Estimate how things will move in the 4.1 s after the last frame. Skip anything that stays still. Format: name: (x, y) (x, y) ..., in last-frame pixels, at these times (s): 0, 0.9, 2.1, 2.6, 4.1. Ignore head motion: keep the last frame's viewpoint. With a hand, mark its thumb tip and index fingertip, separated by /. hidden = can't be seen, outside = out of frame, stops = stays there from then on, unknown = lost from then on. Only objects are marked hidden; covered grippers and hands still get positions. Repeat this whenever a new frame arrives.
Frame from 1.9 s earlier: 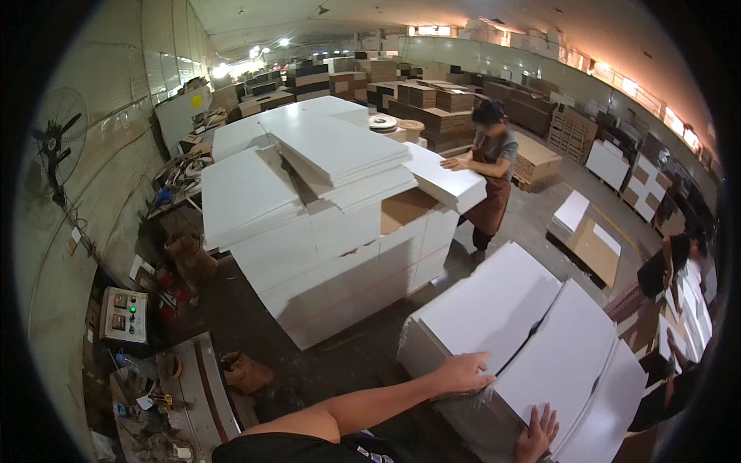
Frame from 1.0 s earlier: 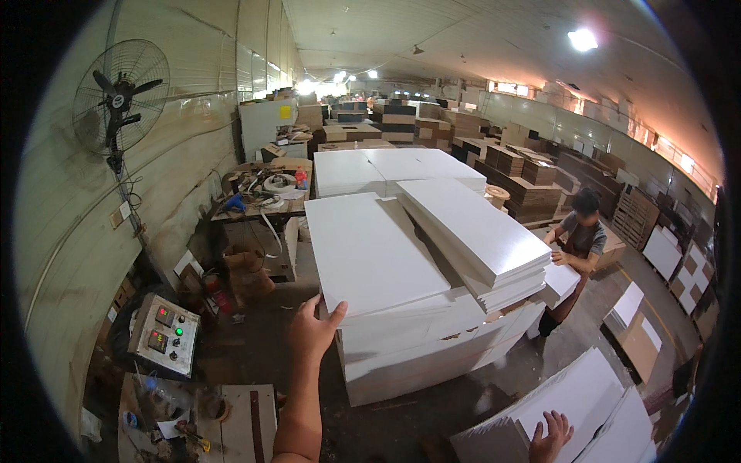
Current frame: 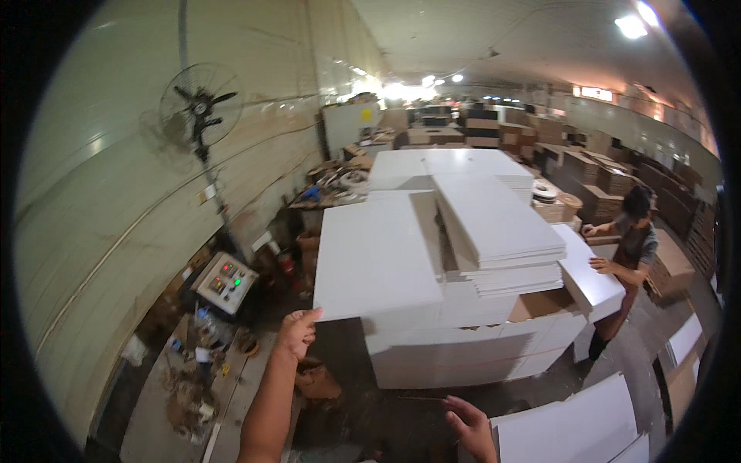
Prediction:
white notched panel: (374, 257) (247, 406) outside (279, 454) (280, 447)
left hand: (319, 310)/(312, 315) (217, 443)/(221, 433) outside outside outside
right hand: (449, 416)/(451, 398) (309, 434)/(310, 418) (281, 419)/(284, 422) (335, 420)/(334, 412) (336, 410)/(338, 397)

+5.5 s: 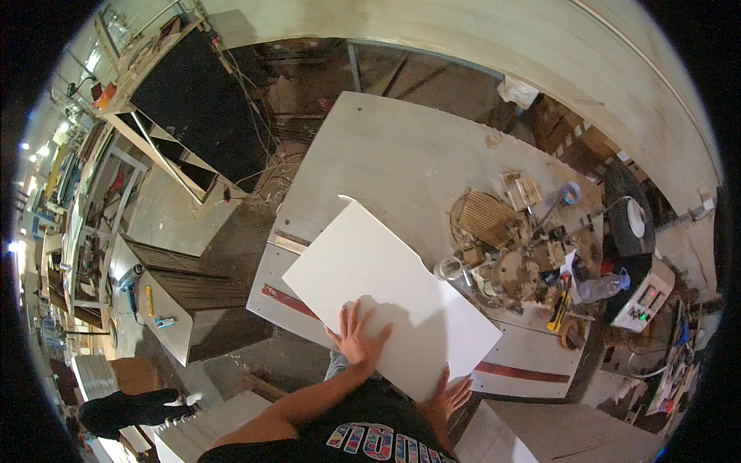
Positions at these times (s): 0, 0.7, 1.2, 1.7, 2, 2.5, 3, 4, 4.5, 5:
white notched panel: (388, 299) (358, 285) (341, 281) (318, 269) (313, 266) (406, 302) (392, 324) (351, 319) (370, 349) (362, 333)
left hand: (391, 330)/(374, 313) (332, 289)/(308, 271) (265, 247)/(251, 252) (243, 259)/(234, 273) (228, 267)/(235, 279) (277, 255)/(278, 239) (272, 268)/(275, 253) (258, 274)/(289, 261) (293, 275)/(303, 274) (291, 273)/(304, 276)
right hand: (415, 391)/(449, 368) (388, 371)/(419, 344) (375, 361)/(399, 329) (376, 332)/(407, 304) (428, 299)/(432, 287) (533, 337)/(528, 320) (527, 351)/(522, 341) (364, 387)/(375, 322) (241, 326)/(211, 283) (211, 299)/(190, 250)

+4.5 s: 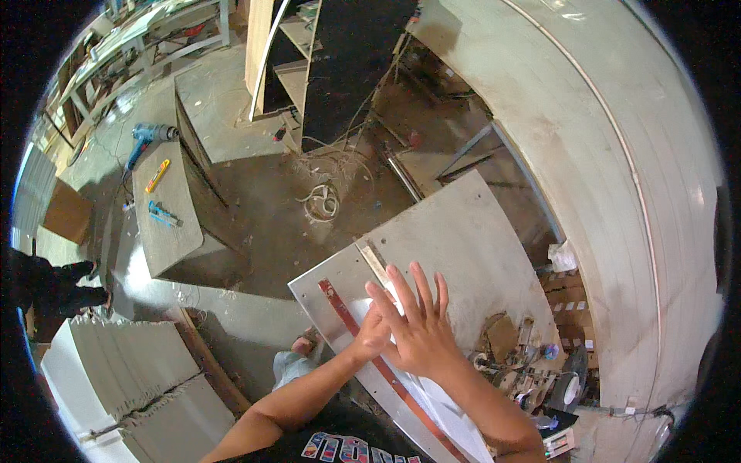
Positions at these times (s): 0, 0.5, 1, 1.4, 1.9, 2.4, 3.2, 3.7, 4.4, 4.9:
white notched panel: (438, 399) (416, 380) (430, 382) (435, 368) (427, 374) (426, 367) (462, 399) (440, 376) (434, 380) (435, 380)
left hand: (397, 306)/(401, 309) (386, 299)/(390, 307) (402, 302)/(405, 308) (412, 305)/(417, 303) (392, 292)/(402, 297) (385, 274)/(395, 271) (386, 270)/(397, 262) (378, 273)/(390, 267) (367, 280)/(378, 276) (368, 282)/(378, 282)
right hand: (365, 341)/(371, 286) (345, 294)/(369, 233) (419, 318)/(410, 302) (425, 301)/(410, 302) (412, 281)/(423, 278) (480, 360)/(503, 342) (480, 359)/(506, 342) (461, 376)/(497, 359) (456, 381)/(476, 361) (466, 378)/(484, 357)

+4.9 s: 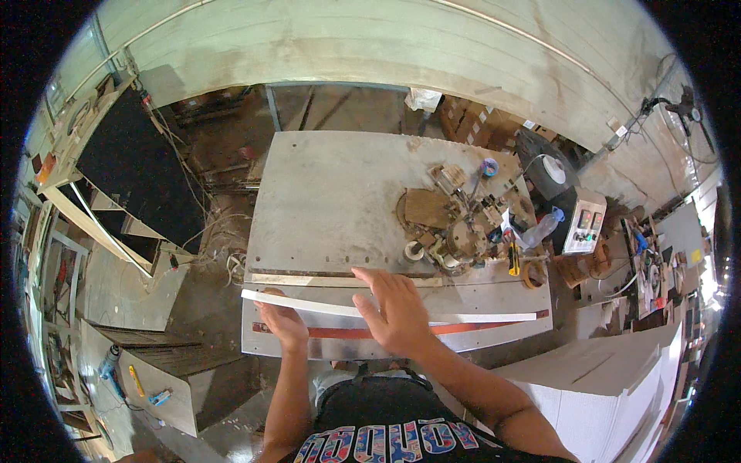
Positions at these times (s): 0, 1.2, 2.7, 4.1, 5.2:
white notched panel: (368, 314) (385, 316) (397, 321) (406, 328) (417, 312)
left hand: (260, 300)/(269, 292) (247, 293)/(262, 278) (407, 350)/(375, 299) (289, 310)/(267, 296) (283, 290)/(268, 295)
right hand: (355, 300)/(356, 268) (392, 307)/(393, 279) (467, 286)/(473, 276) (541, 320)/(523, 313) (539, 293)/(532, 289)

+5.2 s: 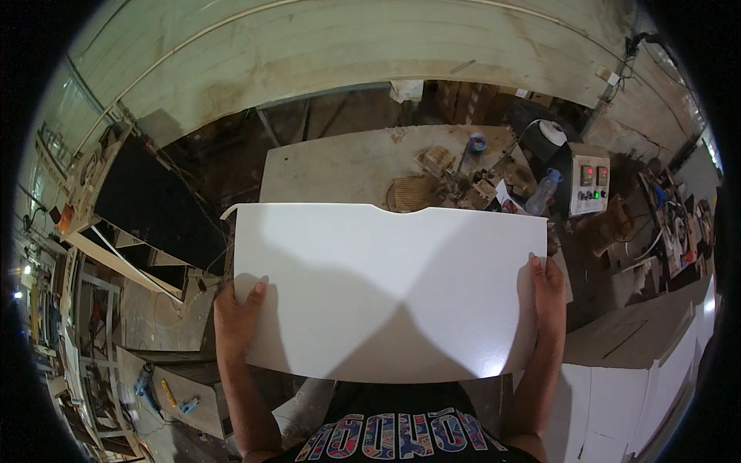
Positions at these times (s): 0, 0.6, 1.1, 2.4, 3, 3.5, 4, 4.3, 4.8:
white notched panel: (390, 293) (339, 282) (262, 316) outside outside outside outside outside outside
left hand: (263, 283)/(255, 291) (243, 289)/(245, 296) (242, 314)/(252, 324) outside outside outside outside outside outside
right hand: (534, 259)/(529, 258) (516, 243)/(515, 241) (335, 239)/(333, 231) (307, 446)/(287, 442) outside outside outside outside outside

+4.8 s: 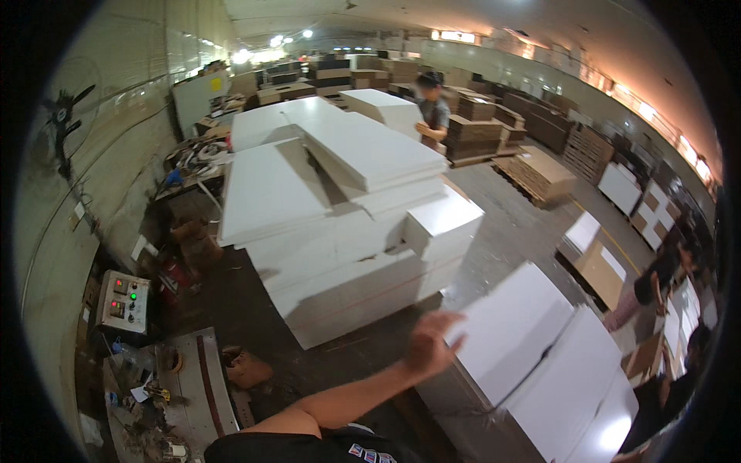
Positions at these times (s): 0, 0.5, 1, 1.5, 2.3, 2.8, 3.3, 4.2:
white notched panel: (269, 188) (269, 188) (277, 183) (277, 191) (244, 293) (204, 462) outside outside
left hand: (460, 338)/(460, 318) (247, 233)/(227, 223) (247, 239)/(230, 243) (251, 247)/(265, 258) (259, 405)/(268, 386) outside outside outside
right hand: (543, 449)/(552, 440) (472, 346)/(470, 334) (428, 334)/(423, 324) (419, 333)/(414, 319) (314, 364)/(297, 339) (257, 414)/(252, 410) (239, 441)/(247, 444) (273, 401)/(274, 398)

